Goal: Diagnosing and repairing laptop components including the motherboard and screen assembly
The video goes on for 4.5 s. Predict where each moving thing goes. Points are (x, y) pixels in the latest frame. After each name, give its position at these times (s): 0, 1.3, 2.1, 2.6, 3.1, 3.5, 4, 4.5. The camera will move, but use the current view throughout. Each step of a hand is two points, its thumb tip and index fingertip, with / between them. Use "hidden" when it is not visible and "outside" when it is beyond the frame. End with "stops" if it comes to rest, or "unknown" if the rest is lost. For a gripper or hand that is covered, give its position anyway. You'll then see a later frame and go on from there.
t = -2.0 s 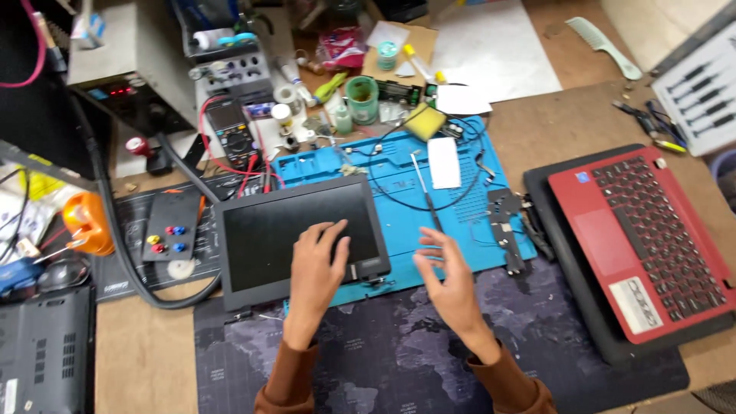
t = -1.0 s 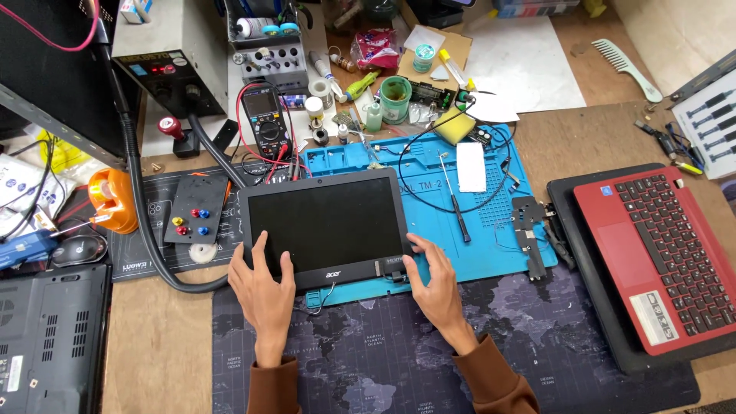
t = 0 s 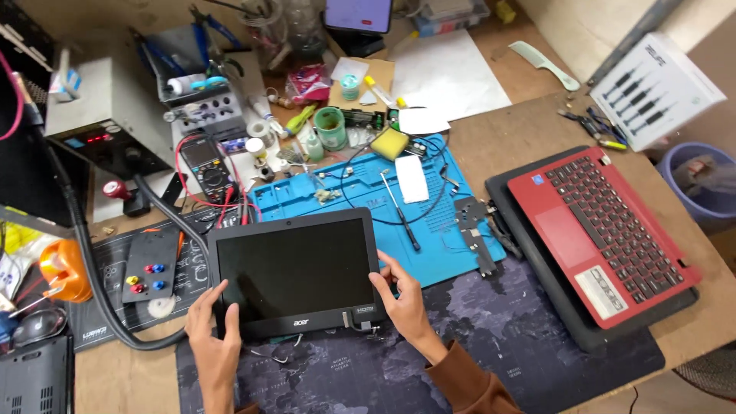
black Acer laptop screen assembly: (296, 274) (596, 245) (612, 232) stops
black laptop speaker parts with wires: (480, 233) (480, 233) (480, 233) (480, 233) (480, 233) (482, 227) (484, 226) (529, 225)
left hand: (232, 306)/(227, 284) (492, 205)/(494, 194) (533, 187)/(516, 179) (497, 201)/(494, 191) (452, 204)/(459, 192) (458, 209)/(460, 198) (461, 206)/(466, 201) (477, 220)/(477, 214)
right hand: (374, 276)/(375, 251) (657, 326)/(674, 315) (653, 308)/(675, 302) (610, 274)/(616, 256) (479, 261)/(506, 230) (485, 258)/(505, 226) (474, 256)/(492, 231) (520, 244)/(530, 232)

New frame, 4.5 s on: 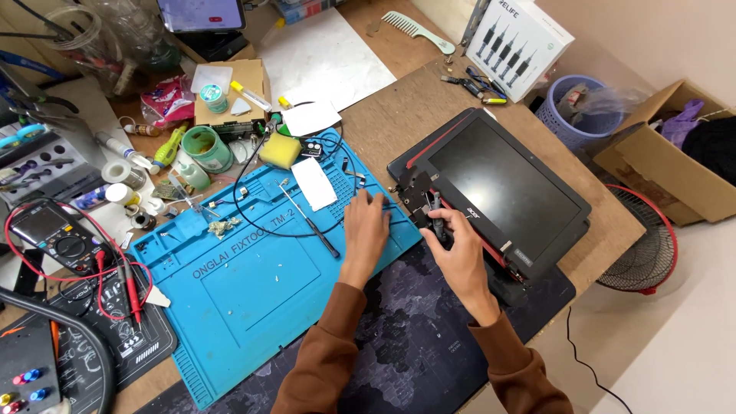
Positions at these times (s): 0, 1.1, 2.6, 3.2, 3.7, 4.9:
black laptop speaker parts with wires: (428, 209) (465, 199) (497, 197) stops
left hand: (385, 211)/(384, 205) (441, 208)/(444, 204) (338, 208)/(349, 193) (119, 366)/(134, 342) outside outside
right hand: (425, 229)/(431, 215) (458, 221)/(473, 203) (387, 253)/(378, 242) (193, 375)/(218, 373) outside outside

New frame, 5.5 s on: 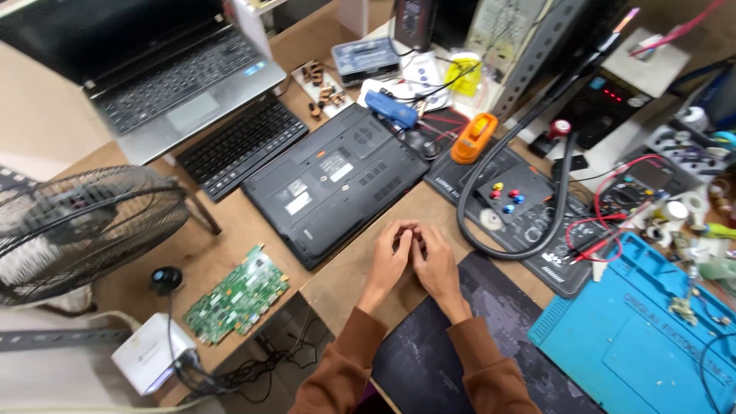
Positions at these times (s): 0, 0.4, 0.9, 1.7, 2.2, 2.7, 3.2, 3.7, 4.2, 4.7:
green laptop motherboard: (237, 296) (237, 296) (241, 296) (245, 298) (301, 260) (481, 274) (606, 306) (599, 304) (604, 306) (612, 311)
left hand: (409, 232)/(420, 225) (306, 241)/(315, 230) (221, 272)/(220, 272) (235, 248)/(233, 295) (301, 204)/(292, 256) (505, 238)/(482, 232) (588, 301)/(613, 262) (558, 298)/(605, 258) (562, 295)/(618, 267) (560, 282)/(602, 275)
right hand: (412, 240)/(410, 233) (315, 282)/(307, 275) (238, 307)/(237, 275) (256, 298)/(245, 270) (341, 258)/(340, 234) (528, 293)/(530, 275) (657, 352)/(664, 336) (656, 353)/(664, 334) (661, 353)/(666, 337) (686, 365)/(695, 347)

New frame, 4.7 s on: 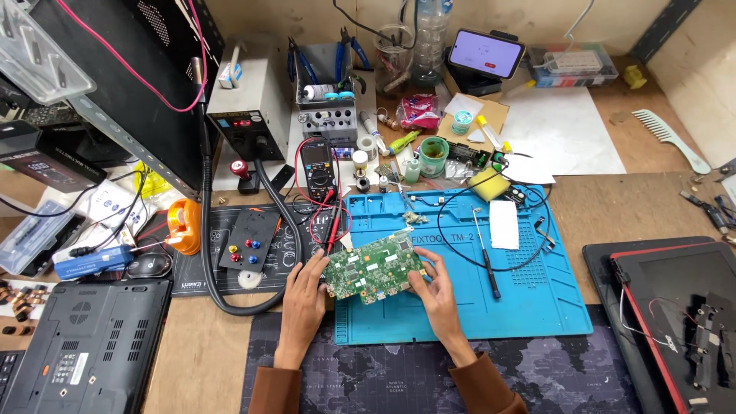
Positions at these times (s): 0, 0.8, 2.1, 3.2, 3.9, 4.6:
red multimeter probe: (335, 228) (335, 228) (335, 228) (337, 220) (291, 206) (380, 288)
black multimeter probe: (329, 228) (329, 228) (329, 228) (323, 216) (284, 209) (368, 287)
left hand: (319, 283)/(329, 258) (320, 278)/(316, 292) (333, 278)/(322, 292) (339, 233)/(330, 220) (298, 214)/(307, 211) (385, 300)/(391, 278)
right hand: (410, 274)/(414, 251) (415, 274)/(412, 248) (416, 272)/(413, 264) (402, 274)/(395, 271) (399, 281)/(393, 272) (386, 305)/(386, 295)

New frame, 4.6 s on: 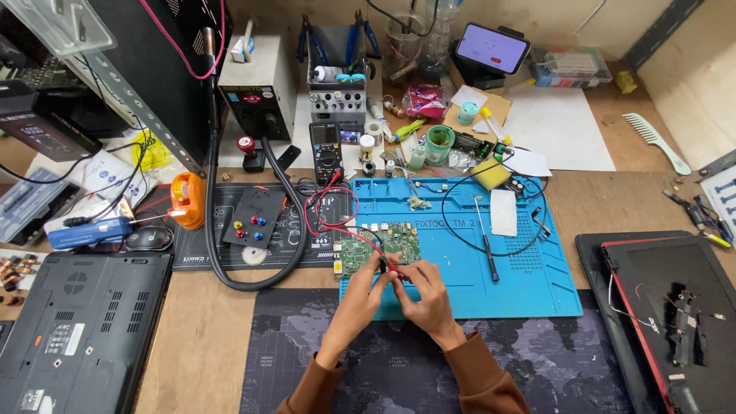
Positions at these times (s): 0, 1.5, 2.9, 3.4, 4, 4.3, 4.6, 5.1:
red multimeter probe: (389, 262) (428, 231) stops
black multimeter probe: (378, 260) (374, 213) (375, 217) (376, 219) (377, 219) (378, 220) stops
left hand: (395, 272)/(400, 252) (379, 216)/(378, 213) (383, 223)/(387, 221) (384, 223)/(387, 222) (386, 225)/(389, 223) (389, 225)/(391, 224) stops
right hand: (393, 279)/(394, 269) (422, 231)/(417, 228) (413, 233)/(409, 233) (414, 232)/(410, 234) stops

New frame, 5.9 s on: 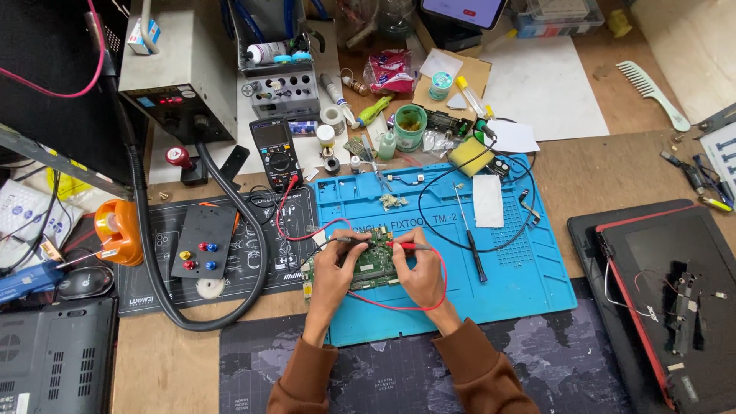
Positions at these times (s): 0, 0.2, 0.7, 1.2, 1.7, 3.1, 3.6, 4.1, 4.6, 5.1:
left hand: (362, 241)/(366, 238) (364, 242)/(368, 238) (365, 244)/(370, 240) (362, 244)/(370, 240) (373, 246)/(381, 242) (370, 244)/(379, 242) (363, 243)/(371, 242) (369, 245)/(377, 243) stops

